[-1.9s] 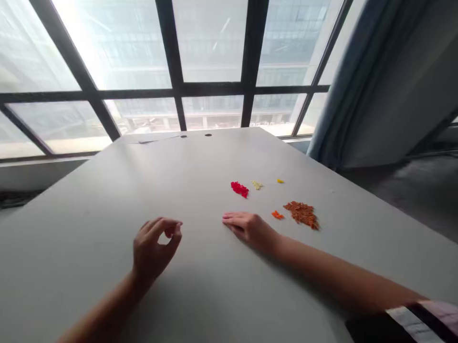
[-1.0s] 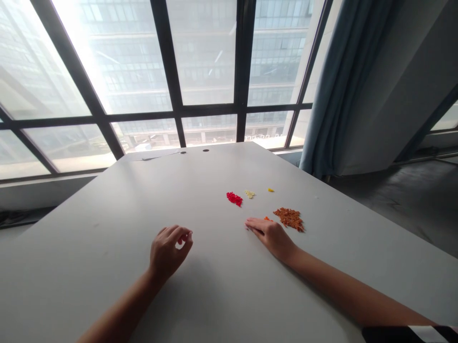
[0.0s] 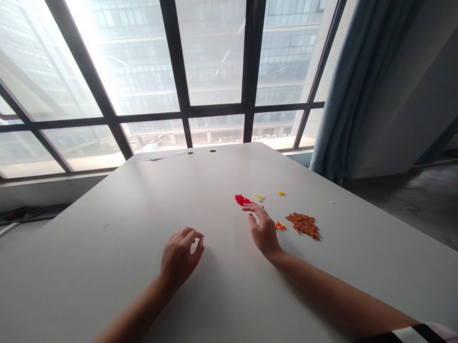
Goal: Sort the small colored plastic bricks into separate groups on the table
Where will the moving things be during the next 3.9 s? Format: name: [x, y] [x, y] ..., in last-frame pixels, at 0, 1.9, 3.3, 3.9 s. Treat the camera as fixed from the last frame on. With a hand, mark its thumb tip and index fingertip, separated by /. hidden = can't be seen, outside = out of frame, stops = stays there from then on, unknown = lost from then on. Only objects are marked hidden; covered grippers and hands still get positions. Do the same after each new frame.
pile of small colored plastic bricks: [290, 220] [290, 220] [257, 223] [257, 211]
left hand: [198, 238]/[200, 240] [203, 234]/[198, 218] [261, 255]/[243, 212] [283, 263]/[274, 224]
right hand: [247, 213]/[238, 207] [214, 227]/[215, 217] [248, 214]/[247, 207] [242, 196]/[240, 192]

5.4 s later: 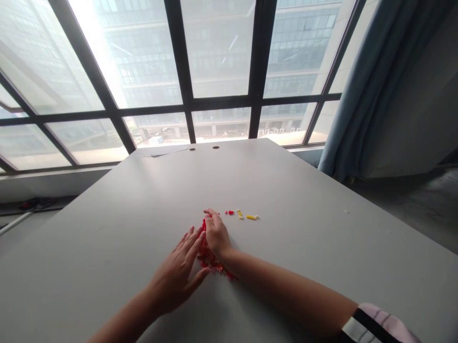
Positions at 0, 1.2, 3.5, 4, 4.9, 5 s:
pile of small colored plastic bricks: [210, 253] [197, 239] [193, 243] [192, 231] [191, 233] [190, 235]
left hand: [206, 268]/[207, 233] [212, 277]/[226, 257] outside [208, 256]/[214, 249] [189, 225]/[184, 212] [185, 227]/[185, 215]
right hand: [200, 216]/[203, 210] [203, 208]/[202, 203] [249, 221]/[245, 216] [249, 223]/[245, 219] [196, 218]/[197, 210] [187, 220]/[188, 212]

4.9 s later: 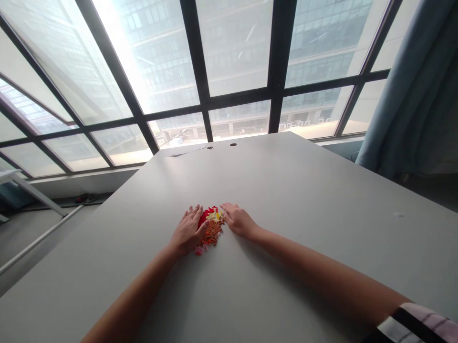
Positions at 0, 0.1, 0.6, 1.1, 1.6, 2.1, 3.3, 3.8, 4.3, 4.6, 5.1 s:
pile of small colored plastic bricks: [210, 229] [209, 230] [200, 233] [201, 234] [200, 233] [203, 233] [205, 232] [208, 231] [207, 231] [203, 233] [203, 233]
left hand: [208, 221]/[203, 208] [204, 222]/[204, 211] [203, 246]/[193, 216] [194, 226]/[191, 213] [185, 199]/[194, 207] [189, 214]/[189, 215] [197, 238]/[200, 240] [198, 239]/[201, 241] [197, 239]/[200, 242] [227, 260]/[235, 255] [251, 236]/[246, 219]
right hand: [215, 214]/[216, 206] [206, 215]/[207, 208] [195, 213]/[197, 206] [202, 212]/[206, 205] [202, 231]/[187, 220] [216, 227]/[213, 216] [218, 250]/[209, 245] [220, 229]/[216, 219] [216, 225]/[215, 215] [254, 240]/[243, 228] [279, 228]/[272, 215]

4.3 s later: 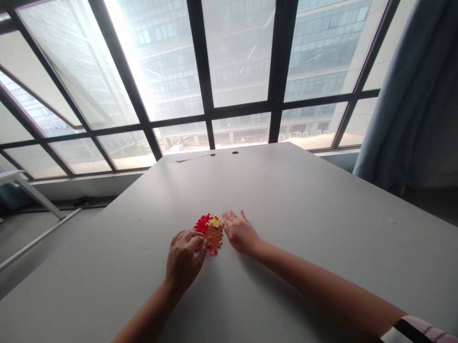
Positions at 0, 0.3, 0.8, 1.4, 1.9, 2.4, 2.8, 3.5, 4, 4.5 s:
pile of small colored plastic bricks: [212, 233] [208, 236] [208, 236] [208, 236] [208, 236] [208, 236] [208, 236] [211, 237] [219, 244] [249, 258]
left hand: [203, 240]/[205, 245] [232, 262]/[240, 258] [254, 240]/[249, 224] [252, 240]/[250, 222] [252, 240]/[251, 222] [252, 241]/[250, 222] [253, 240]/[251, 222] [213, 219]/[215, 211] [228, 227]/[230, 216] [249, 237]/[261, 227]
right hand: [220, 229]/[219, 219] [257, 243]/[246, 232] [280, 233]/[274, 221] [281, 234]/[274, 220] [281, 234]/[274, 221] [282, 233]/[275, 221] [281, 233]/[275, 221] [282, 229]/[273, 226] [281, 231]/[273, 232] [281, 228]/[272, 231]

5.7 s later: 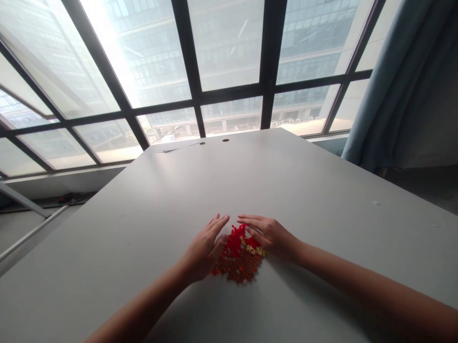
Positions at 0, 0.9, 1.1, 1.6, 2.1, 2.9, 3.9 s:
small red brick: hidden hidden hidden hidden hidden [235, 240] [224, 234]
left hand: [226, 236]/[231, 218] [220, 240]/[228, 239] [221, 242]/[227, 243] [222, 240]/[226, 241] [220, 239]/[224, 240] [213, 230]/[217, 232] [221, 236]/[220, 235]
right hand: [248, 230]/[235, 223] [256, 241]/[245, 242] [255, 236]/[249, 240] [240, 239]/[240, 240] [237, 237]/[235, 239] [236, 237]/[235, 242] [225, 231]/[227, 235]

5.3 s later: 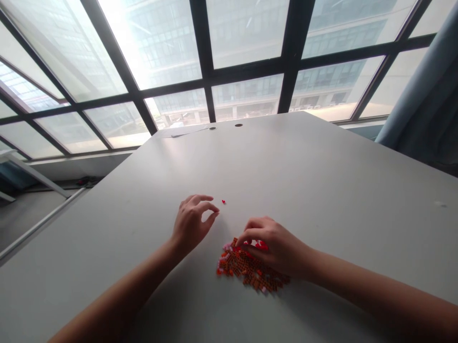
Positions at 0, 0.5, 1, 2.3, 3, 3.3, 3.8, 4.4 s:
small red brick: [224, 202] [217, 199] [212, 197] stops
small red brick: hidden hidden hidden [254, 242] [244, 228] [223, 205] [215, 197] [215, 197]
left hand: [215, 211]/[216, 213] [211, 203]/[216, 197] [207, 196]/[209, 197] [234, 241]/[241, 242] [232, 236]/[238, 237] [228, 233]/[234, 236] stops
right hand: [243, 246]/[237, 249] [248, 235]/[240, 238] [249, 231]/[242, 233] [259, 244]/[255, 248] [246, 228]/[246, 230] [224, 204]/[225, 207] [234, 211]/[230, 213] [257, 246]/[257, 254]

